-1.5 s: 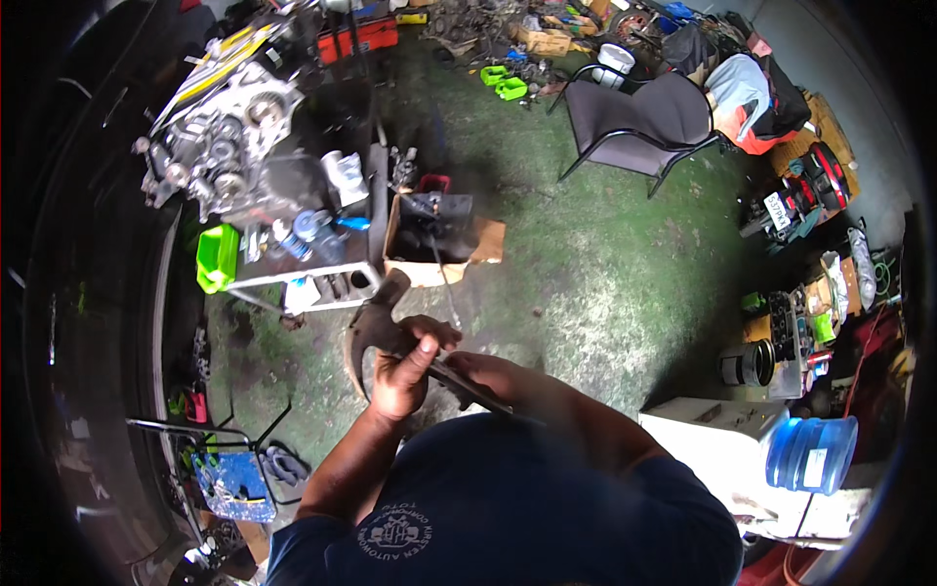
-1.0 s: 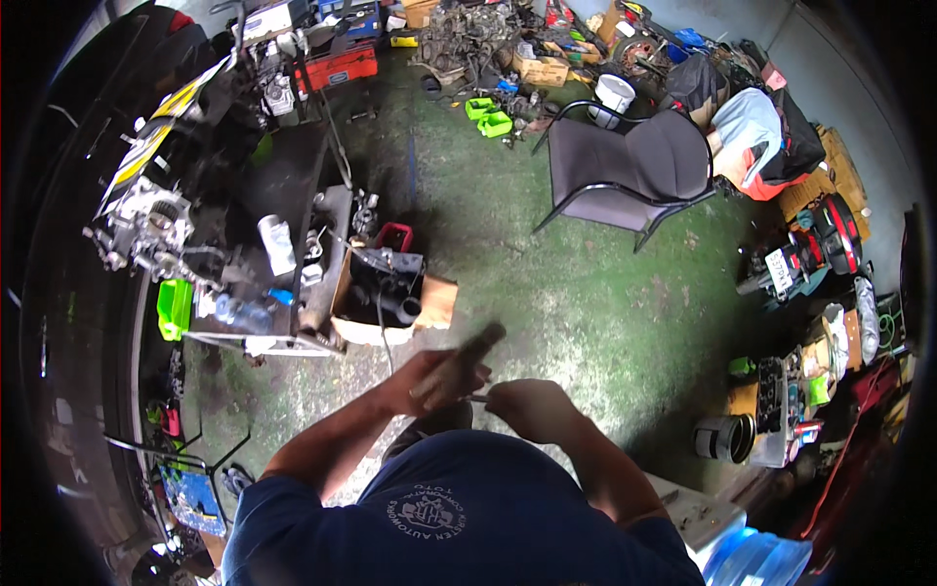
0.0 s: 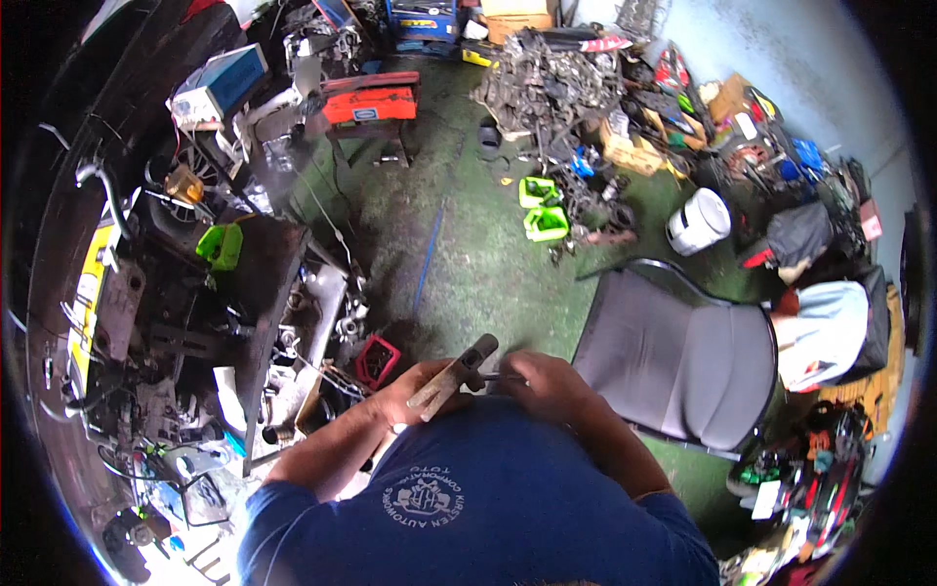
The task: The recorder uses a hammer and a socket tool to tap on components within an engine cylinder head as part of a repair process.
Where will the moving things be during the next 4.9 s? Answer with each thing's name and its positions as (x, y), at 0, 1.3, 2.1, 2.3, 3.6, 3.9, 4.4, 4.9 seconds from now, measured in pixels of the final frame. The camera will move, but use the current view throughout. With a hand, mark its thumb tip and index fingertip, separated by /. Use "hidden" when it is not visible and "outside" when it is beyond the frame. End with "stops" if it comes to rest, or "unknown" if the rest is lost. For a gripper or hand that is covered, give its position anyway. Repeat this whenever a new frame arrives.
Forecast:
claw hammer with steel handle: (455, 377) (447, 58) (395, 36) (401, 27) (391, 17) (392, 43) (391, 54) (395, 48)
slim chrome deep socket: (502, 378) hidden (407, 8) (407, 4) (390, 1) (390, 10) (391, 21) (392, 32)
left hand: (466, 397)/(479, 377) (453, 54)/(449, 63) (411, 29)/(405, 39) (412, 23)/(403, 31) (397, 12)/(394, 18) (395, 40)/(390, 45) (392, 51)/(388, 57) (398, 45)/(394, 51)
right hand: (505, 386)/(508, 375) (461, 46)/(466, 50) (457, 28)/(454, 29) (469, 32)/(468, 35) (417, 22)/(420, 25) (414, 57)/(419, 56) (413, 70)/(415, 68) (413, 48)/(412, 48)

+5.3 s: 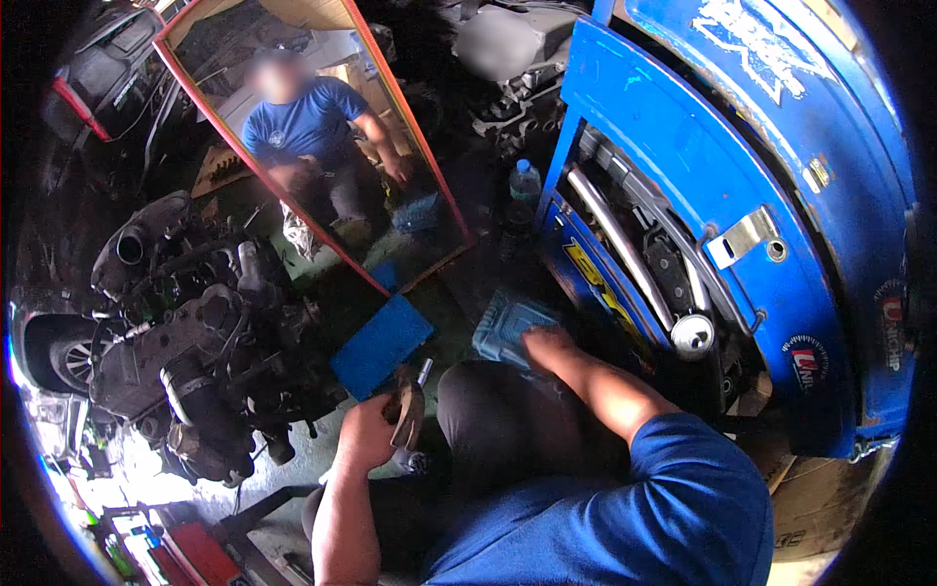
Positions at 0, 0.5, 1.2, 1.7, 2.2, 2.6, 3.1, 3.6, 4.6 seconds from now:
claw hammer with steel handle: (404, 412) (417, 430) (428, 445) (456, 489) (363, 441) (387, 462) (417, 450) (362, 436) (342, 466)
slim chrome deep socket: (425, 372) (436, 395) (455, 410) (509, 360) (541, 326) (527, 332) stops
left hand: (412, 418)/(399, 410) (429, 431)/(412, 430) (434, 452)/(419, 443) (459, 503)/(441, 492) (381, 450)/(366, 449) (388, 465)/(380, 466) (426, 462)/(415, 456) (367, 446)/(356, 430) (341, 479)/(332, 473)
right hand: (526, 352)/(525, 342) (520, 376)/(519, 369) (470, 418)/(457, 393) (489, 484)/(485, 473) (548, 330)/(543, 321) (535, 333)/(528, 330) (469, 409)/(462, 407) (503, 356)/(506, 356) (541, 364)/(549, 356)

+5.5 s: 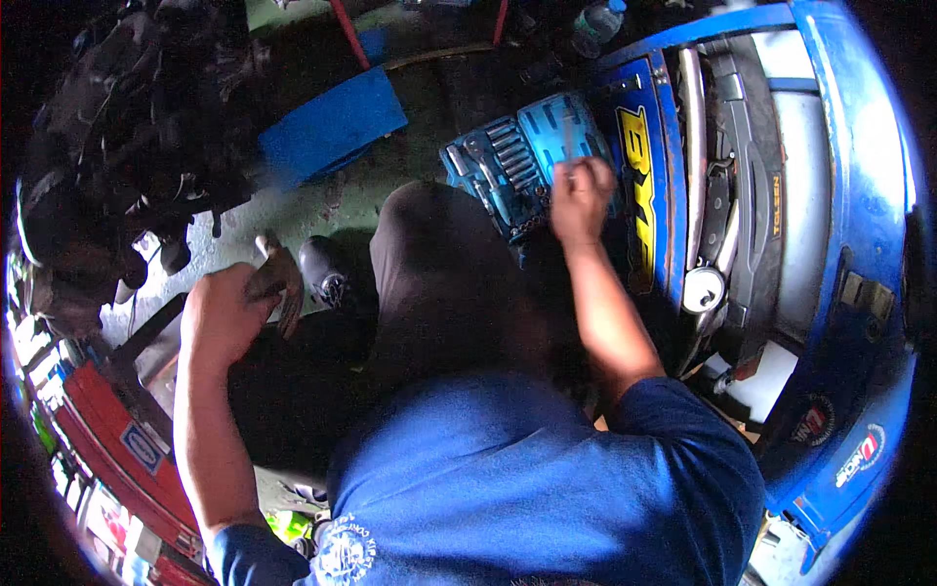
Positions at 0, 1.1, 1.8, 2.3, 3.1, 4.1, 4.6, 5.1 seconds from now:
claw hammer with steel handle: (269, 281) hidden hidden hidden hidden (130, 503) hidden hidden
chrome socket with extension bar: (568, 149) (205, 559) hidden outside outside hidden hidden hidden
right hand: (555, 168)/(567, 169) outside unknown

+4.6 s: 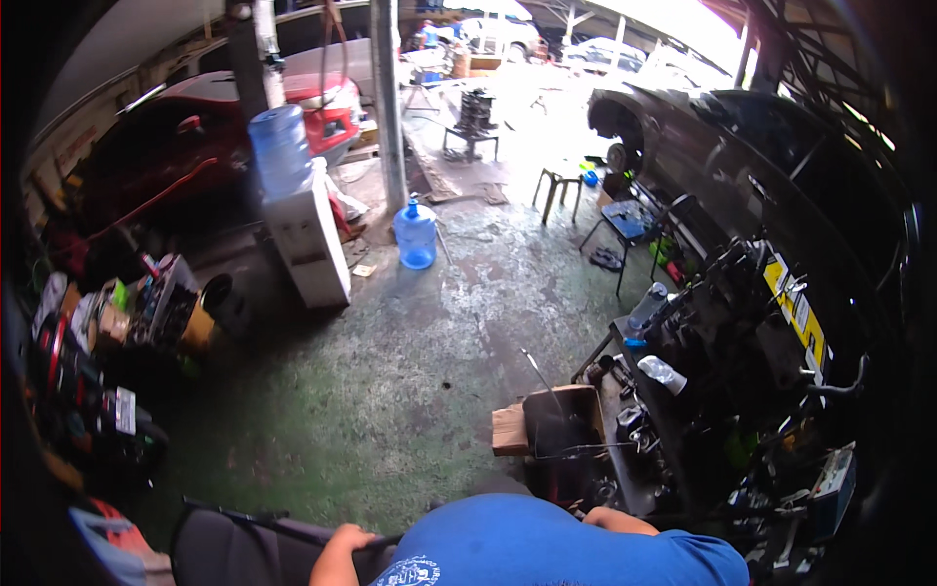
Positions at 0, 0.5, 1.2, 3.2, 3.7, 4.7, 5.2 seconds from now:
chrome socket with extension bar: hidden hidden (391, 255) (498, 129) (502, 118) (554, 106) (575, 99)
left hand: (377, 537)/(363, 538) (359, 411)/(347, 416) (396, 258)/(385, 262) (503, 128)/(495, 134) (504, 118)/(499, 118) (554, 106)/(550, 106) (575, 100)/(571, 100)
right hand: (575, 527)/(583, 526) (542, 437)/(548, 443) (532, 309)/(537, 318) (562, 133)/(567, 139) (560, 141)/(562, 142) (594, 116)/(595, 116) (631, 126)/(631, 126)

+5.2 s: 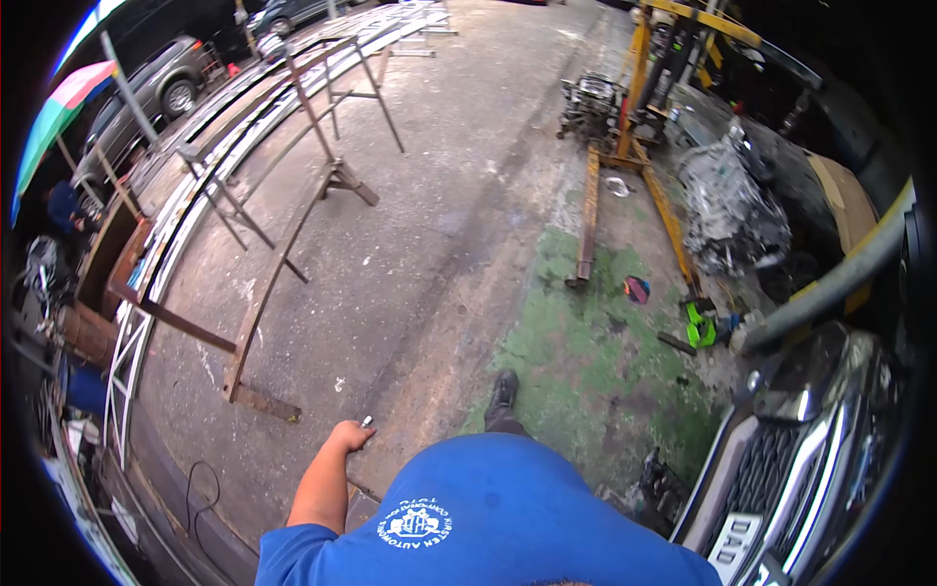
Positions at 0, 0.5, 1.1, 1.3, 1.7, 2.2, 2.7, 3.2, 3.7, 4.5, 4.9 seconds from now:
claw hammer with steel handle: hidden (581, 250) (538, 153) (526, 129) (504, 91) (519, 80) (531, 72) (535, 72) (534, 81) (617, 36) (649, 41)
chrome socket with extension bar: (365, 423) (401, 366) (347, 183) (362, 186) (387, 155) (407, 82) (444, 71) (481, 49) (511, 34) (609, 33) (649, 41)
left hand: (374, 438)/(363, 446) (411, 369)/(403, 379) (347, 193)/(345, 201) (369, 183)/(363, 193) (395, 154)/(386, 165) (410, 83)/(403, 87) (447, 71)/(440, 75) (469, 51)/(462, 51) (514, 36)/(509, 35) (609, 34)/(608, 37) (647, 41)/(646, 45)
right hand: (681, 481)/(682, 485) (592, 267)/(592, 259) (524, 217)/(525, 215) (528, 203)/(530, 202) (502, 95)/(508, 98) (501, 118)/(503, 119) (527, 74)/(529, 75) (529, 71)/(530, 74) (532, 79)/(531, 82) (612, 34)/(615, 37) (641, 38)/(646, 42)

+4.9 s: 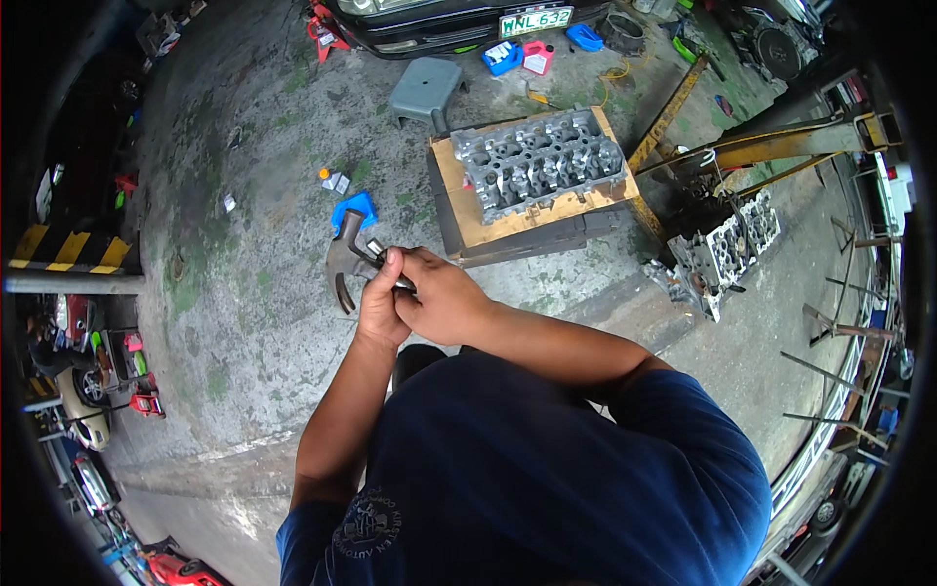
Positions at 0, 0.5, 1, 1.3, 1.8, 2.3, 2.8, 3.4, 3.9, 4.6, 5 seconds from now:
claw hammer with steel handle: (356, 261) (392, 103) (451, 130) (454, 131) (458, 130) (486, 73) (458, 65) (409, 95) (388, 106) (557, 119) (566, 162)
chrome socket with extension bar: (381, 253) (399, 120) (453, 141) (457, 142) (461, 141) (496, 79) (465, 75) (412, 105) (392, 116) (522, 92) (522, 124)
aluminium engine cylinder head: (537, 161) (537, 161) (537, 161) (526, 168) (540, 168) (538, 134) (478, 124) (444, 167) (439, 179) (438, 187) (438, 187)
left hand: (394, 257)/(414, 253) (410, 126)/(405, 129) (454, 145)/(453, 148) (458, 145)/(458, 149) (459, 154)/(454, 147) (487, 94)/(488, 89) (446, 79)/(447, 81) (397, 117)/(396, 115) (385, 121)/(383, 127) (531, 98)/(520, 111) (534, 127)/(521, 130)
right hand: (405, 297)/(397, 262) (511, 230)/(519, 249) (496, 238)/(502, 265) (497, 232)/(500, 255) (499, 230)/(498, 248) (523, 202)/(522, 214) (478, 214)/(471, 220) (435, 246)/(432, 252) (415, 240)/(416, 267) (508, 128)/(510, 140) (533, 163)/(531, 169)

